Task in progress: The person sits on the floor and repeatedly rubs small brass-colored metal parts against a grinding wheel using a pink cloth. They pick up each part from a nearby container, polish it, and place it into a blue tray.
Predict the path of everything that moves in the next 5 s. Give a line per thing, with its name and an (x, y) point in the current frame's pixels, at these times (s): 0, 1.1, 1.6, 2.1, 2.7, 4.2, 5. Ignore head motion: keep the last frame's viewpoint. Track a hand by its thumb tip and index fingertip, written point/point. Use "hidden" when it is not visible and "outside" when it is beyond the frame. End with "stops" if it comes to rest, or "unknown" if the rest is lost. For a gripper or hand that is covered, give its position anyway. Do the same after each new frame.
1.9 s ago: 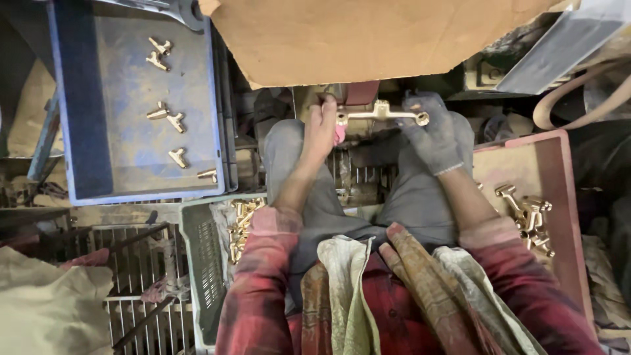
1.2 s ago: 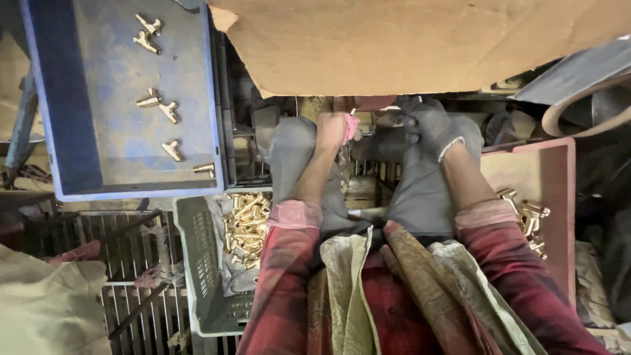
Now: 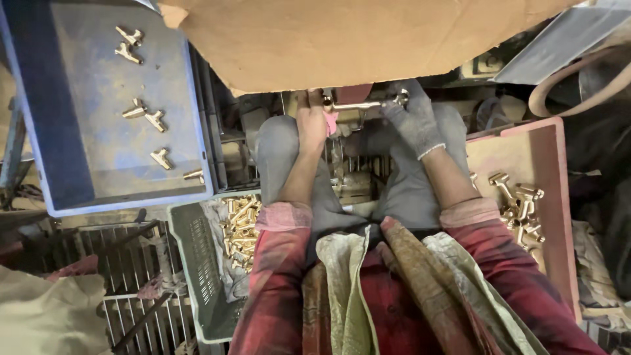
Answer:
long brass faucet body: (365, 105) (380, 119) (383, 114) (369, 110) (365, 103) (369, 104) (382, 120)
pink cloth: (330, 122) (324, 119) (340, 135) (330, 124) (332, 128) (338, 129) (340, 137)
left hand: (312, 87)/(318, 85) (327, 112)/(321, 103) (329, 99)/(335, 108) (318, 92)/(325, 94) (320, 98)/(324, 97) (328, 99)/(335, 107) (337, 108)/(344, 116)
right hand: (385, 104)/(393, 91) (410, 119)/(409, 108) (409, 121)/(413, 107) (399, 105)/(401, 91) (395, 89)/(398, 98) (391, 98)/(390, 94) (423, 128)/(418, 104)

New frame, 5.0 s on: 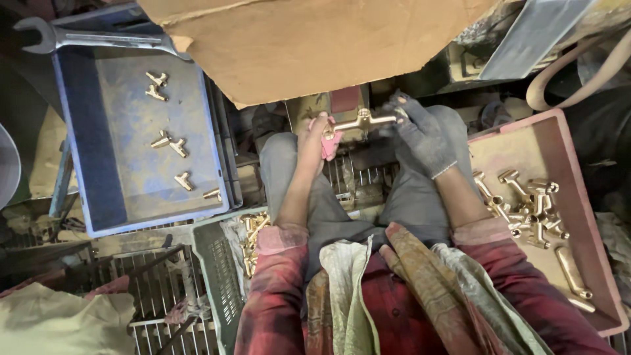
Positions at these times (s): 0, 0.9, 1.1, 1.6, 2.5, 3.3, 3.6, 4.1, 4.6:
long brass faucet body: (364, 120) (355, 113) (358, 112) (363, 109) (354, 112) (207, 205) (236, 248) hidden hidden
pink cloth: (328, 141) (329, 135) (329, 140) (329, 131) (325, 137) (174, 231) (220, 265) (245, 250) (228, 175)
left hand: (323, 114)/(331, 121) (315, 110)/(326, 120) (311, 110)/(326, 137) (314, 103)/(316, 104) (310, 106)/(328, 125) (195, 211)/(170, 212) (230, 254)/(214, 253) (254, 239)/(240, 240) (239, 168)/(216, 157)
right hand: (400, 123)/(394, 102) (382, 87)/(380, 102) (391, 79)/(386, 107) (393, 109)/(392, 94) (381, 77)/(378, 111) (350, 181)/(348, 169) (346, 181)/(345, 169) (347, 181)/(349, 171) (429, 176)/(430, 170)

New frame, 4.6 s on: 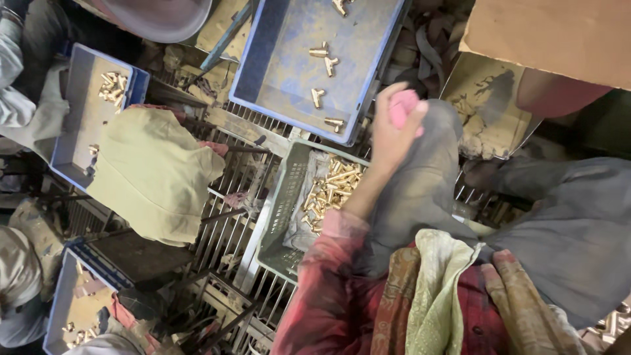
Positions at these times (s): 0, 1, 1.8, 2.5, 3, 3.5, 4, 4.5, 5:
long brass faucet body: hidden outside outside (579, 121) (565, 118) (553, 125) (561, 115) (619, 155) (598, 138)
pink cloth: (403, 108) (409, 106) (513, 163) (520, 137) (526, 139) (529, 139) (526, 134) (544, 140) (532, 136)
left hand: (422, 107)/(401, 86) (422, 96)/(407, 85) (524, 154)/(529, 151) (540, 137)/(537, 129) (544, 131)/(539, 136) (544, 122)/(549, 130) (543, 117)/(549, 125) (569, 145)/(578, 133) (556, 128)/(557, 137)
right hand: (587, 227)/(590, 223) (628, 288)/(628, 289) outside (600, 125)/(607, 110) (585, 119)/(600, 95) (569, 101)/(577, 87) (549, 134)/(563, 108) outside (603, 142)/(617, 128)

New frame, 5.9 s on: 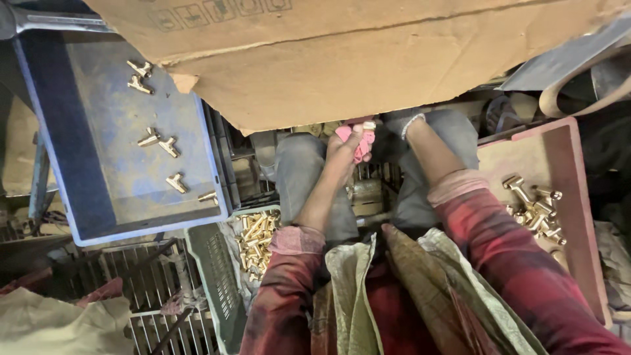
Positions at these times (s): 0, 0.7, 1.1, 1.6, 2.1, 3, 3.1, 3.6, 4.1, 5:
long brass faucet body: (372, 121) (398, 163) (396, 178) (399, 214) (412, 147) (368, 113) (368, 115) (376, 101) (377, 123) (390, 96)
pink cloth: (357, 142) (349, 181) (347, 188) (361, 183) (361, 160) (364, 137) (366, 139) (363, 133) (332, 152) (339, 131)
left hand: (358, 126)/(365, 128) (334, 154)/(354, 155) (341, 164)/(356, 167) (376, 177)/(379, 175) (379, 162)/(368, 144) (369, 120)/(376, 124) (368, 120)/(376, 123) (369, 121)/(377, 119) (343, 117)/(353, 136) (368, 112)/(362, 128)
right hand: (376, 110)/(373, 94) (411, 166)/(405, 155) (416, 187)/(411, 165) (392, 193)/(378, 196) (424, 155)/(410, 137) (379, 96)/(377, 73) (378, 96)/(378, 74) (376, 99)/(377, 82) (406, 137)/(394, 123) (413, 97)/(405, 90)

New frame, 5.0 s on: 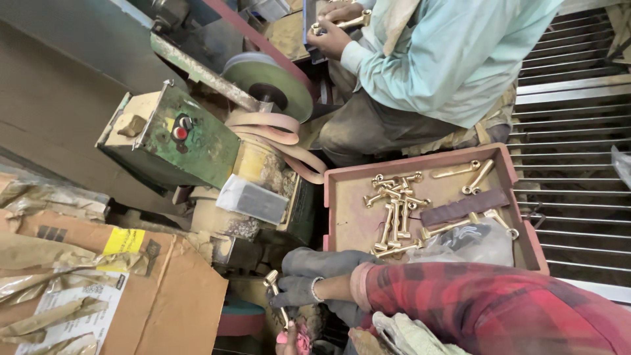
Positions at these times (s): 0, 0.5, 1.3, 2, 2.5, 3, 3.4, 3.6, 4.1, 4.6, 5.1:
long brass faucet body: (279, 302) (279, 309) (287, 314) (302, 302) (309, 295) (296, 303) (317, 339) (319, 331) (303, 302) (303, 295) (301, 303)
pink cloth: (294, 340) (294, 346) (303, 340) (312, 318) (314, 317) (310, 346) outside outside (311, 326) (319, 318) (314, 326)
left hand: (290, 313)/(303, 317) (286, 321)/(296, 322) (296, 325)/(298, 319) (300, 309)/(308, 306) (300, 311)/(305, 304) (296, 339)/(307, 331) outside/(307, 348) outside/(307, 349) (283, 329)/(295, 324) (292, 321)/(304, 319) (291, 323)/(306, 322)
right hand: (271, 306)/(273, 298) (281, 317)/(274, 314) (287, 320)/(276, 313) (295, 283)/(281, 283) (298, 285)/(289, 280) (293, 298)/(293, 294) (326, 344)/(311, 329) (327, 322)/(319, 311) (302, 300)/(299, 293) (299, 287)/(300, 286) (296, 290)/(301, 292)

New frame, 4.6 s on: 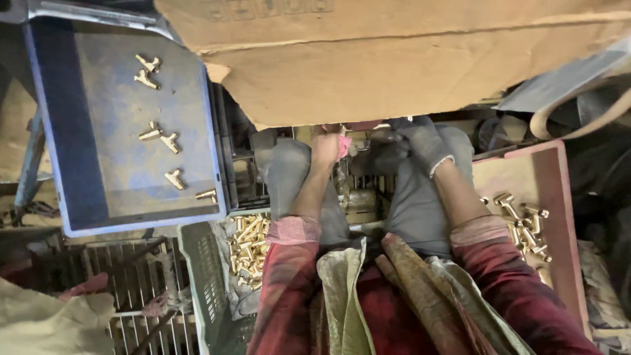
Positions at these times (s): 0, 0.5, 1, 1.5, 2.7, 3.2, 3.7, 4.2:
long brass faucet body: (375, 125) (366, 126) (367, 129) (370, 129) (399, 161) (408, 188) (391, 183) (379, 138)
pink cloth: (343, 146) (342, 147) (338, 141) (335, 144) (306, 162) (325, 176) (345, 191) (338, 155)
left hand: (330, 117)/(333, 127) (334, 119)/(342, 136) (327, 108)/(333, 126) (321, 112)/(329, 120) (305, 155)/(298, 141) (301, 180)/(294, 165) (343, 171)/(351, 167) (328, 123)/(337, 128)
right hand: (396, 123)/(396, 124) (386, 119)/(384, 124) (391, 134)/(398, 125) (391, 131)/(397, 119) (431, 167)/(437, 155) (442, 184)/(444, 169) (423, 177)/(420, 165) (403, 144)/(409, 131)

